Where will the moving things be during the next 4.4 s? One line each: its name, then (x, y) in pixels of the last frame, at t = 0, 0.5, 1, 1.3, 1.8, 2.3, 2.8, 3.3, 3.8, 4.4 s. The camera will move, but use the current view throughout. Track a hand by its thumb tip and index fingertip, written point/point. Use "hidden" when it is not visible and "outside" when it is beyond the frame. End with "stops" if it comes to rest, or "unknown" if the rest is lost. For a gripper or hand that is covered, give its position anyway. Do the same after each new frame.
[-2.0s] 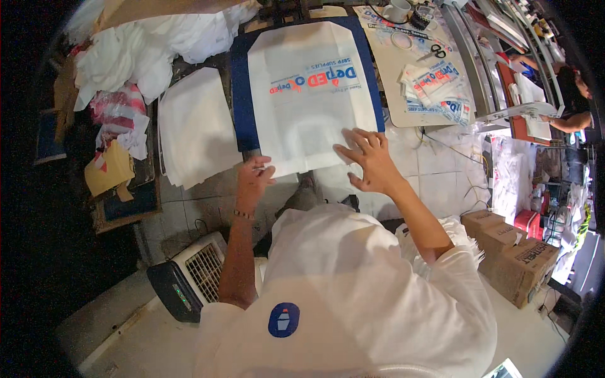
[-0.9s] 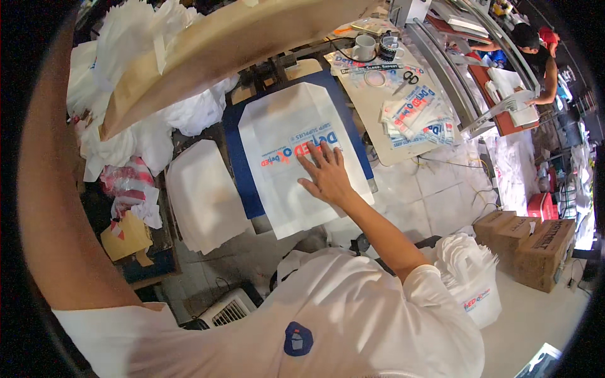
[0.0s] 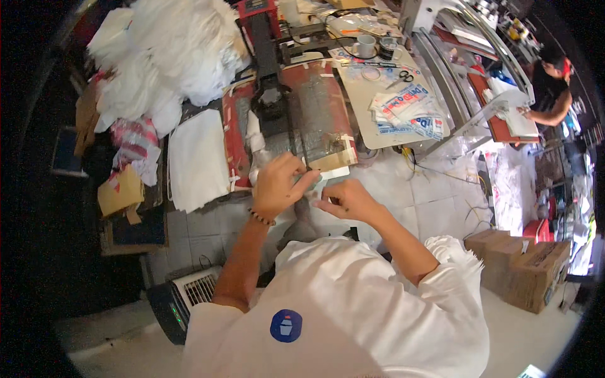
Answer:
heat press upper platen with lever handle: (288, 121) (288, 120) (293, 122) (292, 119) (293, 119) (292, 119) (294, 119) (272, 123) (277, 126) (278, 125)
left hand: (313, 171)/(300, 170) (268, 105)/(259, 99) (275, 97)/(262, 98) (274, 97)/(260, 96) (275, 97)/(261, 97) (275, 98)/(262, 99) (275, 97)/(262, 98) (178, 159)/(177, 161) (185, 272)/(175, 273) (190, 282)/(182, 281)
right hand: (319, 204)/(330, 202) (265, 180)/(280, 177) (269, 185)/(285, 183) (268, 186)/(284, 183) (271, 185)/(284, 183) (270, 185)/(283, 183) (271, 185)/(283, 183) (276, 194)/(295, 180) (287, 188)/(302, 174) (285, 181)/(306, 171)

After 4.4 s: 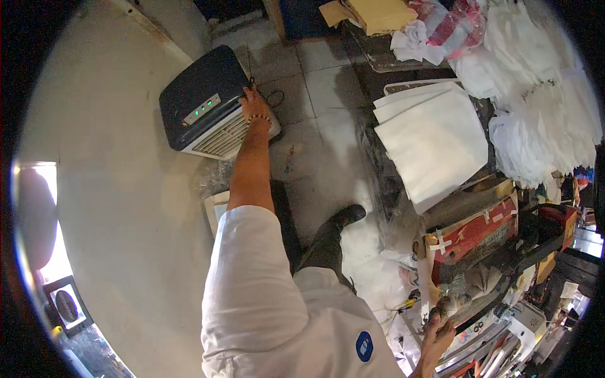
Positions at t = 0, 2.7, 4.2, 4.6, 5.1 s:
heat press upper platen with lever handle: (475, 265) (560, 273) (564, 277) stops
white non-woven bag: (436, 347) (436, 347) (480, 294) outside outside
black and white portable air cooler: (216, 109) (268, 119) stops
left hand: (261, 108)/(258, 93) (475, 233)/(482, 225) (401, 322)/(403, 319) (380, 319)/(385, 317) (391, 326)/(395, 322)

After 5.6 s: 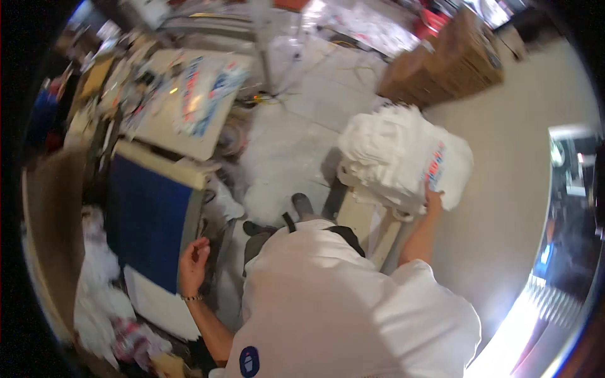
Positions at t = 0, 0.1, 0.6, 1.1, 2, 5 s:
heat press upper platen with lever handle: (52, 236) (52, 236) (52, 236) (52, 236) (52, 236) (114, 251)
white non-woven bag: (161, 304) (161, 304) (161, 304) (156, 305) (137, 317) (168, 250)
clear DepED logo transfer film: (192, 87) (192, 87) (192, 87) (198, 90) (214, 63) (147, 234)
left hand: (208, 244)/(206, 237) (180, 253)/(180, 250) (172, 300)/(169, 313) (171, 320)/(170, 324) (152, 330)/(151, 332) unknown
right hand: (428, 180)/(446, 189) (425, 163)/(441, 165) (212, 108)/(206, 90) (213, 92)/(215, 87) (223, 52)/(228, 38) (182, 248)/(173, 238)

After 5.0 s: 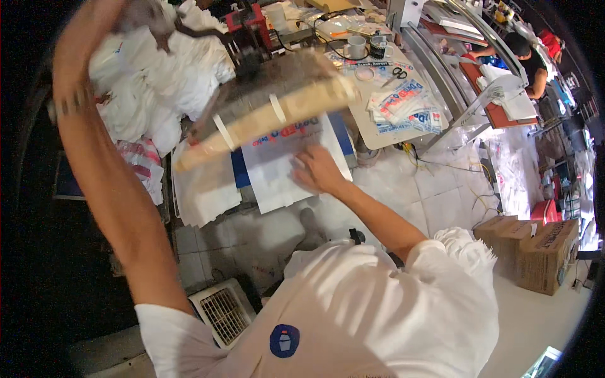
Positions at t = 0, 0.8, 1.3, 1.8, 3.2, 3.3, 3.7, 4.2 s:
heat press upper platen with lever handle: (265, 106) (290, 128) stops
white non-woven bag: (288, 159) (334, 175) stops
left hand: outside (274, 109)/(265, 107) (280, 103)/(268, 102) stops
right hand: (296, 170)/(297, 157) (275, 199)/(289, 192) stops

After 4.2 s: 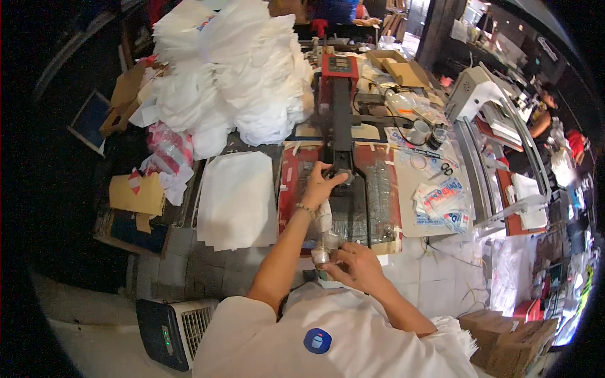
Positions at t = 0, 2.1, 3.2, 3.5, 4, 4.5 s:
heat press upper platen with lever handle: (340, 196) (346, 98) (339, 84) stops
white non-woven bag: (387, 263) (387, 263) (388, 220) (475, 297) outside outside
left hand: (346, 174)/(332, 166) (315, 193)/(313, 190) (346, 296)/(347, 292) (357, 296)/(358, 292) (373, 302)/(373, 297) (347, 293)/(345, 289)
right hand: (328, 265)/(338, 260) (462, 48)/(458, 57) (399, 208)/(410, 207) (479, 324)/(480, 334) outside (449, 364)/(453, 365)

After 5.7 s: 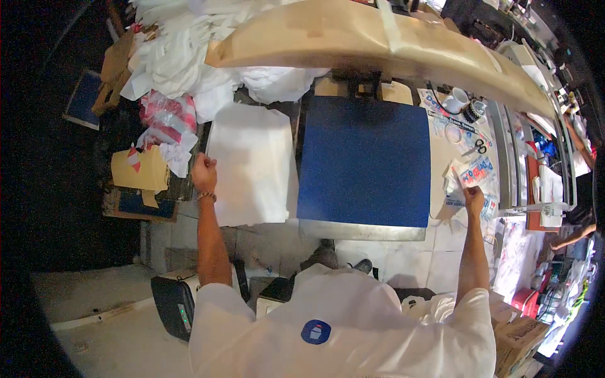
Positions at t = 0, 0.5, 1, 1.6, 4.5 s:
heat press upper platen with lever handle: (378, 45) (378, 45) (378, 45) (378, 45) (377, 202)
white non-woven bag: (251, 163) (230, 214) (368, 182) (374, 184) hidden
clear DepED logo transfer film: (475, 174) (476, 169) (469, 177) (399, 170) hidden
left hand: (212, 160)/(206, 157) (170, 240)/(161, 221) (304, 156)/(298, 147) (324, 165)/(311, 149) (395, 228)/(386, 219)
right hand: (464, 186)/(468, 187) (462, 178)/(465, 179) (480, 177)/(481, 173) (369, 179)/(371, 164) (374, 272)/(380, 268)

